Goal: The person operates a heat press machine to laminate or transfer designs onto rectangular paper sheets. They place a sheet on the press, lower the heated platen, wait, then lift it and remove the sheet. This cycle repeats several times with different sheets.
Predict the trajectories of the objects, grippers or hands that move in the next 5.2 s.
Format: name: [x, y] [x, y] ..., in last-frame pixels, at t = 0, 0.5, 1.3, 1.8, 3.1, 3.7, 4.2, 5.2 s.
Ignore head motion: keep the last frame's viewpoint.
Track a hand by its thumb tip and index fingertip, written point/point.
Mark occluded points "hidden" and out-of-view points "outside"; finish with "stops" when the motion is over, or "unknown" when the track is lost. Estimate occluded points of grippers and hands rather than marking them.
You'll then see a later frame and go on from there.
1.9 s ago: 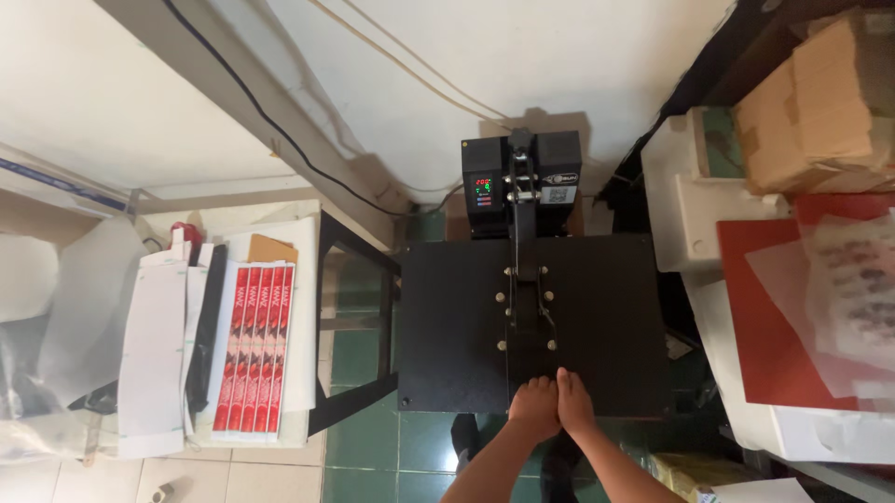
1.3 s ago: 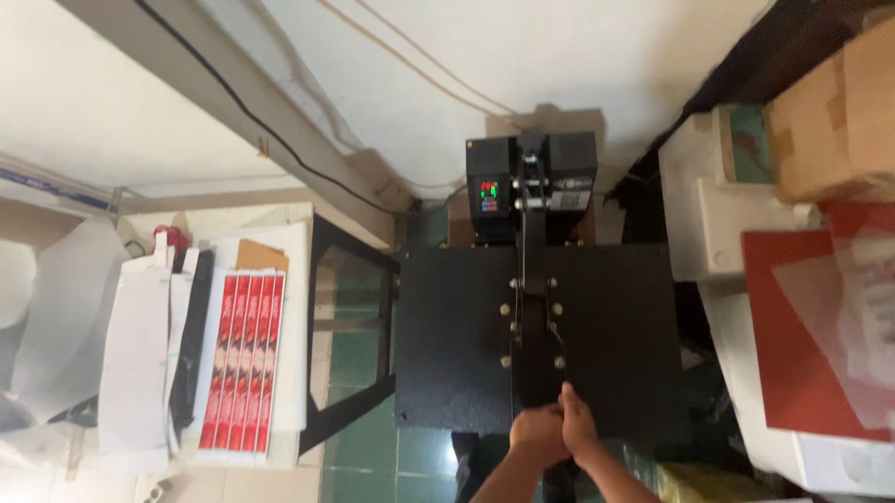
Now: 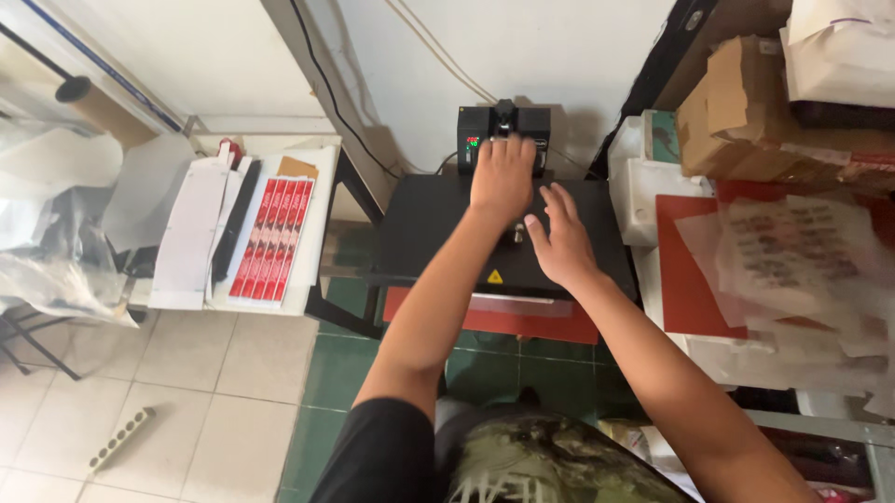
black heat press upper platen with handle: [503, 238] [514, 233] [494, 212] stops
red sliding heat press tray: [492, 313] [492, 313] [492, 313] [480, 307] [473, 332] stops
left hand: [530, 168]/[530, 137] [554, 145]/[549, 81] [475, 333]/[469, 313] [475, 383]/[471, 341] [635, 468]/[644, 423] [228, 373]/[227, 372] outside [499, 387]/[493, 330]
right hand: [522, 212]/[539, 177] [558, 365]/[562, 349] [494, 394]/[503, 375] [523, 450]/[532, 424] [541, 501]/[555, 494] outside [399, 469]/[411, 401] [474, 357]/[477, 334]

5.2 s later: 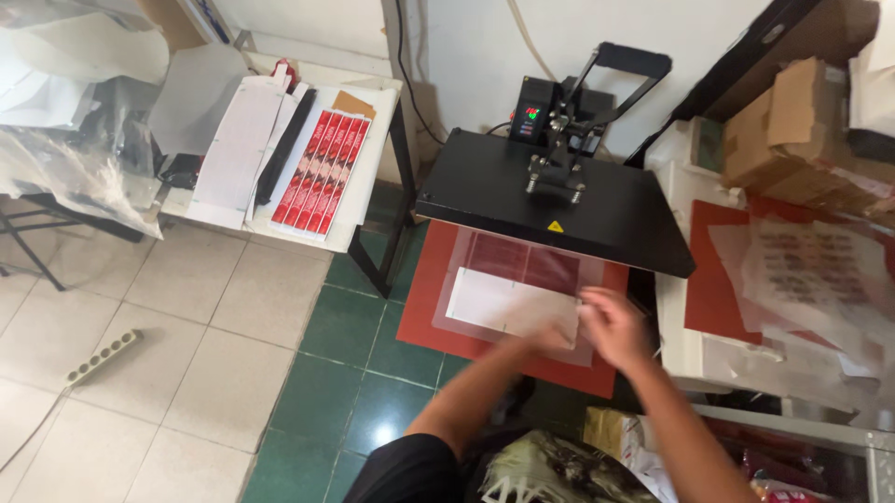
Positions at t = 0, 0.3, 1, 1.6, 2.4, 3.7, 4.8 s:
white rectangular transfer sheet: [512, 306] [512, 306] [512, 306] [518, 296] [517, 294] [436, 282] outside
left hand: [593, 334]/[582, 293] [371, 255]/[336, 273] [364, 257]/[341, 267] [481, 270]/[459, 257] [469, 246]/[457, 246] [390, 254]/[395, 253] outside
right hand: [583, 307]/[583, 292] [658, 311]/[664, 304] [623, 308]/[628, 303] [555, 273]/[567, 274] [558, 262]/[565, 266] [446, 314]/[448, 308] [167, 96]/[175, 91]

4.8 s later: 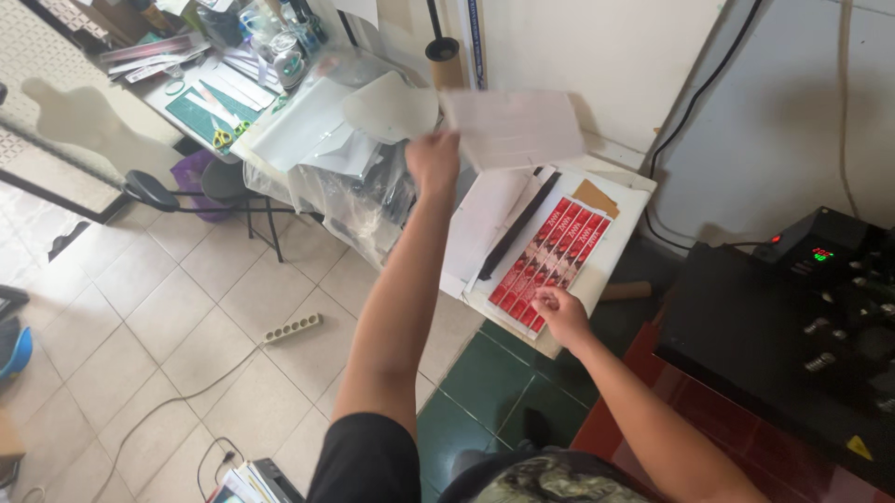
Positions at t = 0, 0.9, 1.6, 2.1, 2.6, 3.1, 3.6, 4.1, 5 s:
white rectangular transfer sheet: [515, 129] [474, 207] stops
translucent sheet with dark red stains: [731, 474] [731, 474] [731, 474] [731, 474] [700, 490] [699, 492] [752, 502] outside outside
left hand: [460, 120]/[451, 124] [387, 249]/[388, 255] [539, 444]/[539, 437] [653, 502]/[641, 486] [676, 478]/[648, 449] [688, 492]/[680, 485] outside outside outside
right hand: [521, 290]/[523, 279] [493, 362]/[508, 359] outside outside outside outside outside outside outside

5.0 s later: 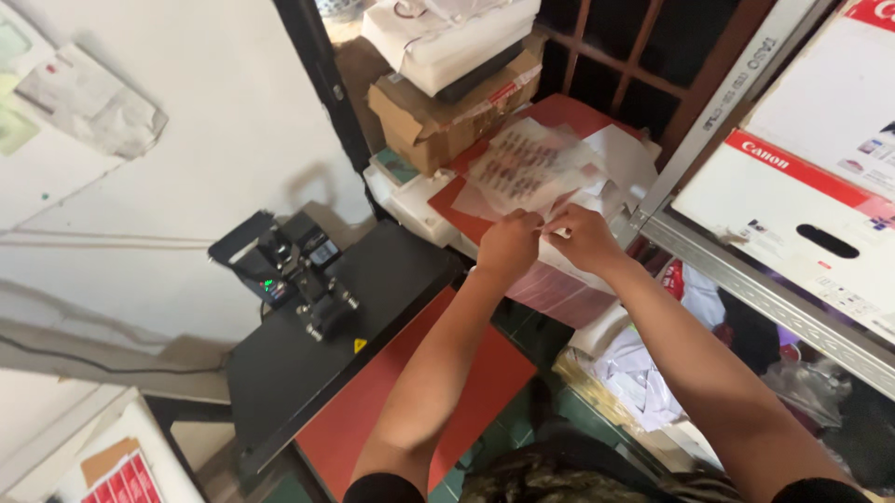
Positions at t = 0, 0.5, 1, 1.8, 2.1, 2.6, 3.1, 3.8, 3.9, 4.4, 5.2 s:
translucent sheet with dark red stains: [559, 286] [507, 245] [508, 153] stops
left hand: [536, 235]/[540, 226] [543, 140]/[545, 139] [519, 185]/[521, 190] [479, 274]/[461, 266] [402, 394]/[379, 394] outside outside outside outside outside outside
right hand: [546, 236]/[543, 230] [548, 122]/[549, 119] [543, 131]/[543, 127] [491, 250]/[488, 243] [435, 328]/[427, 322] outside outside outside outside outside outside

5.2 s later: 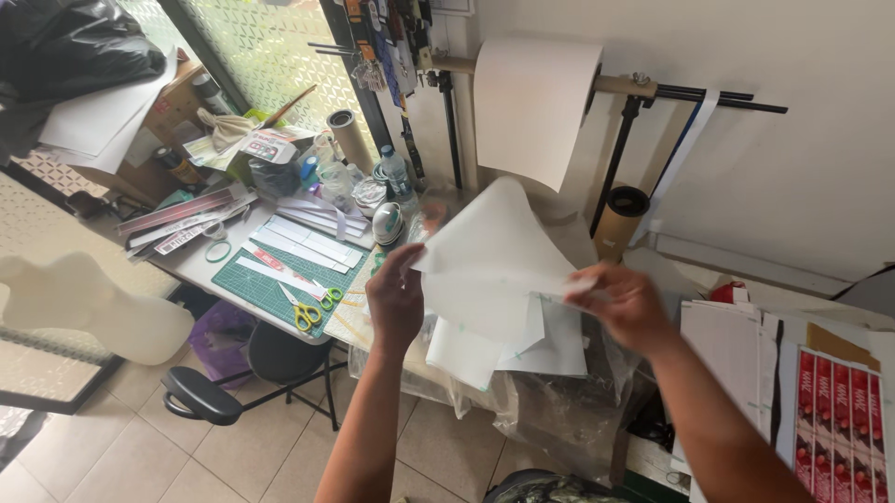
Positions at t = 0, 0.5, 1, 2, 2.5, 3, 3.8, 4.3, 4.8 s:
clean translucent protective sheet: [492, 265] [558, 293] [593, 364] outside outside outside outside outside outside
left hand: [412, 270]/[417, 246] [413, 282]/[407, 264] [488, 285]/[488, 280] outside outside outside outside outside outside
right hand: [572, 302]/[572, 295] [719, 196]/[732, 201] [693, 349]/[723, 345] outside outside outside outside outside outside

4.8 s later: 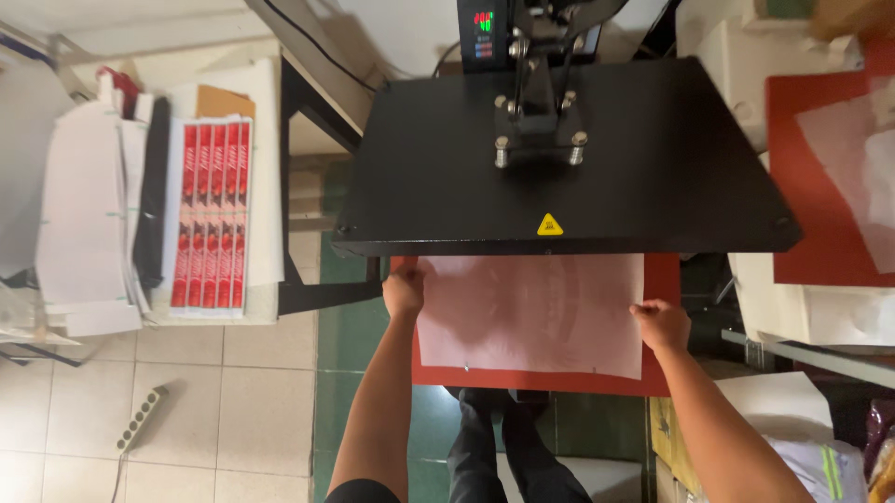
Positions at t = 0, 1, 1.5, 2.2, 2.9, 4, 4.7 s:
clean translucent protective sheet: [531, 314] [526, 312] [517, 292] stops
transfer sheet with red printed strips and white back: [211, 215] [211, 215] [211, 215] [211, 215] [204, 201] [163, 234] [420, 376]
left hand: [422, 267]/[418, 267] [482, 316]/[462, 278] [459, 323]/[441, 288] [278, 378]/[267, 359] [120, 293]/[133, 294] [109, 298]/[137, 294] [273, 368]/[291, 361]
right hand: [625, 298]/[637, 299] [579, 311]/[611, 271] [583, 310]/[600, 282] [391, 344]/[409, 312] [156, 363]/[190, 327] outside [466, 397]/[488, 386]

